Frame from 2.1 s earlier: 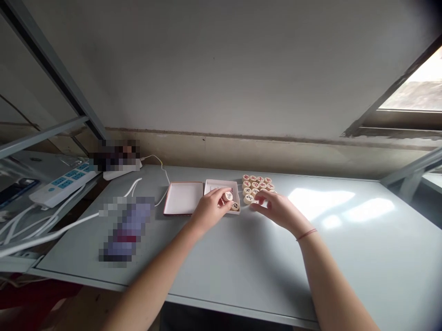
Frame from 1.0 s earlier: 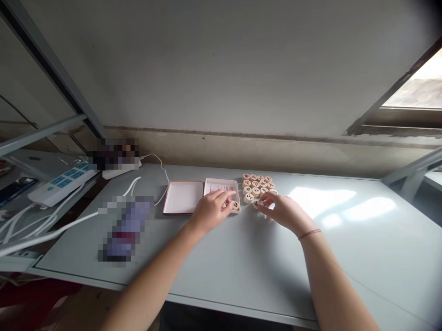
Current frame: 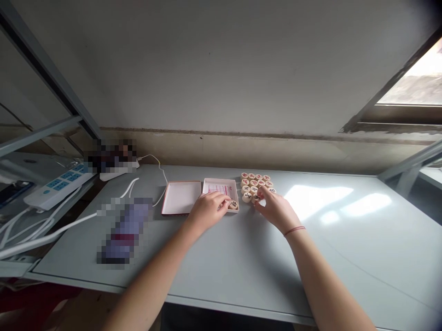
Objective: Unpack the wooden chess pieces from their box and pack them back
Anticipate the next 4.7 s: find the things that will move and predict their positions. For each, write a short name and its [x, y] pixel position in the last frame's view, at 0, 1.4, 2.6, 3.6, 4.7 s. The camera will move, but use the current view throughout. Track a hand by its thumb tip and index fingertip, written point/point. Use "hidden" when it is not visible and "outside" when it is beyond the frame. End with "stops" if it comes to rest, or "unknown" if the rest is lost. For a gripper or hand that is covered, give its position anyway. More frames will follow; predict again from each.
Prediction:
round wooden chess piece: hidden [224, 192] [234, 203] [265, 198] [266, 198]
left hand: [227, 203]/[231, 203] [224, 191]/[226, 189] [234, 207]/[239, 194] [229, 203]/[234, 201] [235, 200]/[235, 201]
right hand: [260, 202]/[259, 199] [257, 193]/[255, 187] [234, 203]/[235, 202] [264, 203]/[269, 202] [235, 204]/[235, 201]

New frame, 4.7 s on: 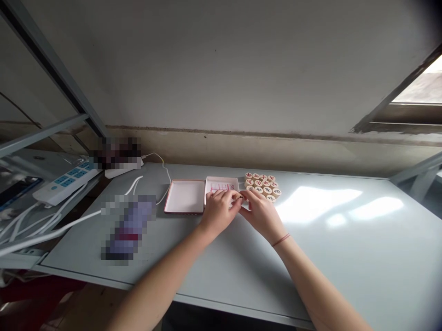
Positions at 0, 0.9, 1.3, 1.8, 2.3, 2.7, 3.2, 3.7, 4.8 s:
round wooden chess piece: [241, 198] [282, 212] [278, 210] [278, 208] [277, 207] hidden hidden hidden hidden
round wooden chess piece: hidden [224, 191] [228, 192] [241, 201] [276, 193] [281, 201] stops
left hand: [239, 199]/[239, 201] [226, 193]/[230, 189] [231, 197]/[233, 188] [241, 205]/[246, 194] [238, 204]/[238, 190] [234, 204]/[237, 195] [232, 206]/[230, 200] [229, 211]/[229, 207] [206, 209]/[208, 207]
right hand: [239, 203]/[239, 200] [283, 211]/[291, 213] [277, 208]/[286, 211] [242, 205]/[243, 204] [274, 198]/[273, 194] [278, 205]/[280, 203] [276, 205]/[277, 201] [276, 204]/[283, 200] [221, 191]/[219, 190]

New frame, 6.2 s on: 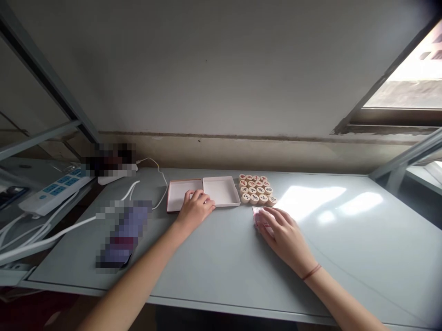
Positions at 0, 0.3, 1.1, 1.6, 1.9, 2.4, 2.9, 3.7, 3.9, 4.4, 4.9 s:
left hand: [212, 204]/[213, 205] [218, 216]/[215, 222] [218, 220]/[215, 227] [219, 220]/[216, 227] [219, 220]/[217, 227] [217, 223]/[219, 227] [216, 219]/[217, 224] stops
right hand: [262, 223]/[258, 214] [233, 221]/[236, 229] [230, 220]/[234, 226] [231, 220]/[233, 227] [230, 221]/[234, 227] [230, 221]/[233, 228] [230, 222]/[234, 228] [230, 221]/[233, 227] [231, 221]/[233, 228] [231, 222]/[233, 227] [237, 223]/[240, 230]

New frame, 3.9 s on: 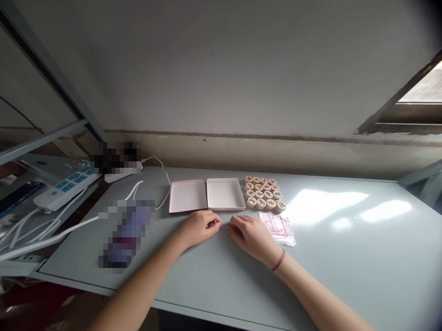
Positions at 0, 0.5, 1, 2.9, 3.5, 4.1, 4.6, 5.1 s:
white box tray: [225, 194] [225, 194] [225, 194] [225, 194] [225, 194] [225, 194] [226, 201] [223, 205]
right hand: [234, 226]/[237, 233] [234, 226]/[236, 233] [240, 229]/[243, 236] [231, 214]/[229, 215] [241, 205]/[238, 206] [273, 192]/[273, 192] [256, 197]/[252, 193] [246, 180]/[244, 177]

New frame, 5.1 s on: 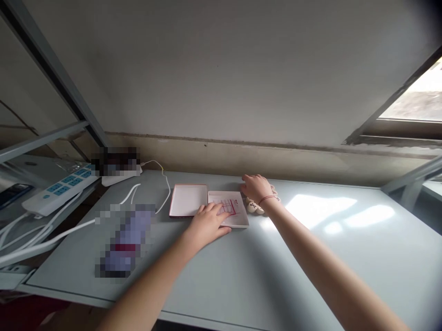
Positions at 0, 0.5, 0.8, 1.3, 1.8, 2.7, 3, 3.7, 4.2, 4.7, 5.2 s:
white box tray: [228, 210] [228, 211] [231, 225] [233, 229] [236, 233] stops
round wooden chess piece: [245, 181] [238, 181] [233, 199] [222, 207] [223, 211] hidden hidden hidden hidden hidden hidden
round wooden chess piece: hidden hidden hidden [252, 192] [252, 192] [253, 185] [253, 183] [233, 205] [223, 212] stops
round wooden chess piece: hidden hidden hidden hidden hidden hidden hidden hidden [246, 204] [237, 209] [230, 212]
left hand: [229, 229]/[231, 216] [230, 227]/[236, 223] [233, 247]/[241, 240] [210, 206]/[220, 203] [211, 209]/[219, 203] [219, 213]/[223, 206] [219, 213]/[224, 208] [233, 212]/[236, 203] [225, 213]/[224, 212] [233, 216]/[228, 215] [221, 214]/[225, 210]
right hand: [246, 185]/[244, 182] [240, 183]/[237, 179] [234, 207]/[229, 200] [225, 213]/[219, 207] [225, 214]/[222, 213] [253, 184]/[252, 179] [253, 186]/[252, 181] [234, 208]/[235, 202] [243, 207]/[243, 201] [237, 213]/[235, 210] [233, 215]/[230, 216]

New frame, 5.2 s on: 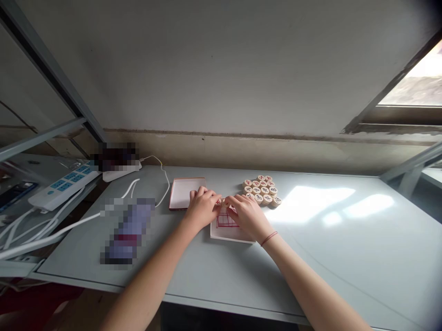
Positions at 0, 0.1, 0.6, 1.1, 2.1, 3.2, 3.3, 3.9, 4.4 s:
round wooden chess piece: hidden hidden [259, 176] [257, 171] [234, 200] [232, 202] [232, 202] [232, 202] hidden
round wooden chess piece: hidden hidden hidden hidden hidden hidden [267, 176] [246, 185] [234, 201]
left hand: [218, 205]/[222, 201] [219, 205]/[222, 201] [226, 207]/[225, 202] [230, 208]/[227, 193] [238, 202]/[235, 202] [229, 209]/[226, 201] [231, 210]/[227, 201] [236, 205]/[235, 190] [236, 205]/[238, 202]
right hand: [230, 206]/[227, 207] [229, 206]/[227, 208] [258, 175]/[258, 171] [256, 175]/[255, 172] [252, 188]/[252, 188] [257, 181]/[258, 180] [266, 173]/[268, 173] [246, 182]/[246, 181] [254, 192]/[252, 192]

